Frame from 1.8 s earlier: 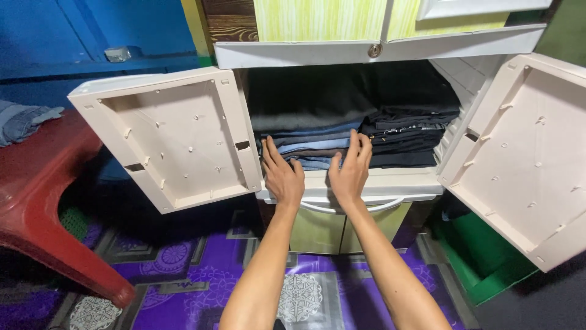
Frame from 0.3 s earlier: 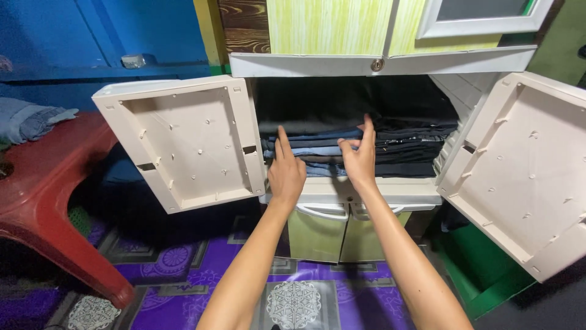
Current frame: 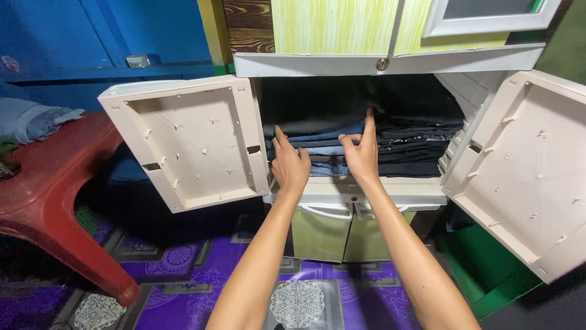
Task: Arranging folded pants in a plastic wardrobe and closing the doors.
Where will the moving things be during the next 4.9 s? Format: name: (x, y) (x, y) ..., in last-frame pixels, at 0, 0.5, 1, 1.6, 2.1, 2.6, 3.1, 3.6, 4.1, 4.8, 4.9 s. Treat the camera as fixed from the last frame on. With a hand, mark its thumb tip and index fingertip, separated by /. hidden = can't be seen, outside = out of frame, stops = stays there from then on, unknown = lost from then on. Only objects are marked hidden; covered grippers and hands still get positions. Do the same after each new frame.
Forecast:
left hand: (299, 151)/(275, 127) (343, 153)/(351, 130) (378, 142)/(381, 119) (387, 162)/(404, 135) (362, 198)/(368, 181) (285, 230)/(286, 205) (294, 234)/(285, 202) (304, 200)/(299, 184) (303, 184)/(298, 169) stops
right hand: (343, 138)/(369, 112) (412, 138)/(424, 113) (420, 150)/(441, 127) (422, 160)/(435, 125) (389, 196)/(387, 186) (314, 214)/(316, 204) (311, 223)/(313, 203) (314, 198)/(315, 188) (311, 182)/(319, 166) stops

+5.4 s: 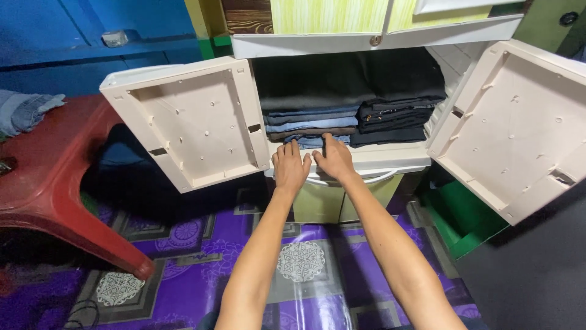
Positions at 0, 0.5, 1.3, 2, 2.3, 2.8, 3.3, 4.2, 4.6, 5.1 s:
yellow-green plastic wardrobe door with white handle: (192, 126) (192, 126) (192, 126) (208, 121) (212, 123) (225, 129) (256, 139) (287, 141) (298, 137) (307, 135)
left hand: (308, 155)/(296, 142) (305, 152)/(291, 140) (279, 163)/(285, 161) (201, 197)/(202, 187) (195, 205)/(204, 192) (210, 209)/(222, 209) (268, 214)/(270, 211) (307, 210)/(299, 203) (308, 192)/(293, 183) (331, 111)/(331, 98)
right hand: (314, 153)/(324, 136) (312, 150)/(319, 135) (300, 153)/(299, 150) (244, 197)/(237, 177) (236, 194)/(229, 177) (250, 199)/(246, 194) (281, 197)/(277, 197) (325, 202)/(335, 200) (339, 193)/(349, 188) (351, 169)/(353, 168)

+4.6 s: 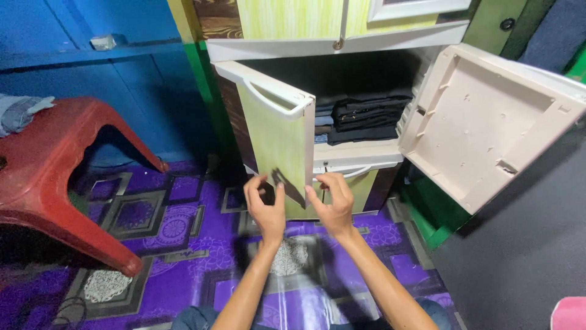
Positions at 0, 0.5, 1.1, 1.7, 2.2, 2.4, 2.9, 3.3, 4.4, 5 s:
yellow-green plastic wardrobe door with white handle: (270, 133) (277, 130) (287, 115) (285, 115) (280, 113) stops
left hand: (280, 184)/(265, 176) (289, 107)/(288, 95) (309, 75)/(312, 68) (311, 82)/(316, 68) (360, 152)/(357, 137) (360, 145)/(358, 135) (362, 138)/(360, 132) (364, 109)/(347, 90) (375, 116)/(370, 96) (466, 186)/(479, 171)
right hand: (307, 184)/(316, 179) (317, 162)/(319, 161) (329, 132)/(332, 129) (331, 137)/(332, 133) (364, 146)/(369, 134) (364, 141)/(368, 131) (371, 133)/(376, 124) (375, 102)/(396, 86) (377, 113)/(388, 88) (516, 169)/(523, 161)

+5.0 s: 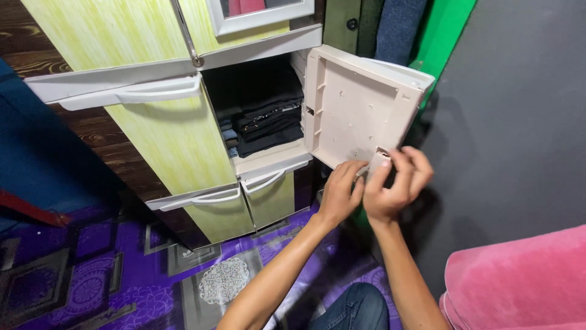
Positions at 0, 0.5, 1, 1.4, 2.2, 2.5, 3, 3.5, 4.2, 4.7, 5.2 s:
yellow-green plastic wardrobe door with white handle: (154, 145) (154, 145) (154, 145) (154, 145) (157, 146) (159, 144) (157, 146) (158, 156) (172, 152) stops
yellow-green plastic wardrobe door with white handle: (362, 115) (359, 121) (321, 130) (282, 133) (265, 125) (267, 124) (269, 122) (270, 129) (277, 121) stops
left hand: (361, 178)/(368, 163) (356, 188)/(364, 171) (297, 198)/(306, 187) (225, 194)/(230, 185) (187, 113)/(180, 88) (189, 110)/(182, 85) (192, 115)/(182, 86) (188, 127)/(180, 101) (209, 189)/(204, 173) (231, 200)/(230, 202) (231, 195)/(231, 203)
right hand: (387, 160)/(391, 151) (397, 172)/(401, 159) (325, 183)/(329, 177) (264, 180)/(261, 173) (225, 116)/(215, 89) (224, 114)/(211, 86) (219, 109)/(205, 80) (223, 120)/(211, 94) (253, 170)/(255, 158) (252, 187)/(255, 192) (255, 185)/(259, 190)

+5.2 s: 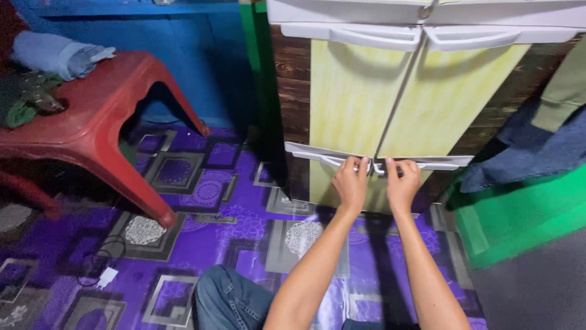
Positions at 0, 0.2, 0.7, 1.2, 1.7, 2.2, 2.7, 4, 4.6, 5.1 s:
left hand: (366, 159)/(360, 166) (365, 159)/(361, 167) (369, 158)/(362, 166) (368, 152)/(362, 161) (377, 172)/(363, 166) (374, 180)/(363, 167) (370, 182)/(361, 155) (362, 151)/(362, 151) (411, 40)/(424, 7) (420, 23)/outside
right hand: (388, 159)/(390, 166) (388, 159)/(390, 166) (387, 156)/(390, 164) (384, 155)/(391, 164) (384, 159)/(388, 161) (386, 155)/(392, 160) (384, 152)/(392, 159) (383, 149)/(386, 152) (450, 44)/(453, 30) (439, 31)/outside

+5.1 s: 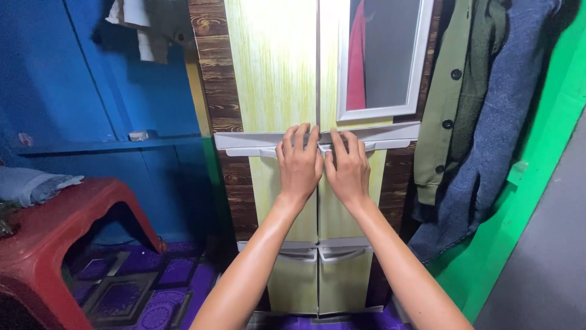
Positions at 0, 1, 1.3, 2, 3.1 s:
left hand: (315, 150)/(317, 128) (311, 172)/(316, 154) (311, 177)/(316, 158) (288, 298)/(289, 278) (289, 329)/(281, 305)
right hand: (330, 153)/(331, 133) (334, 165)/(333, 153) (334, 170)/(332, 154) (350, 288)/(349, 272) (350, 328)/(352, 307)

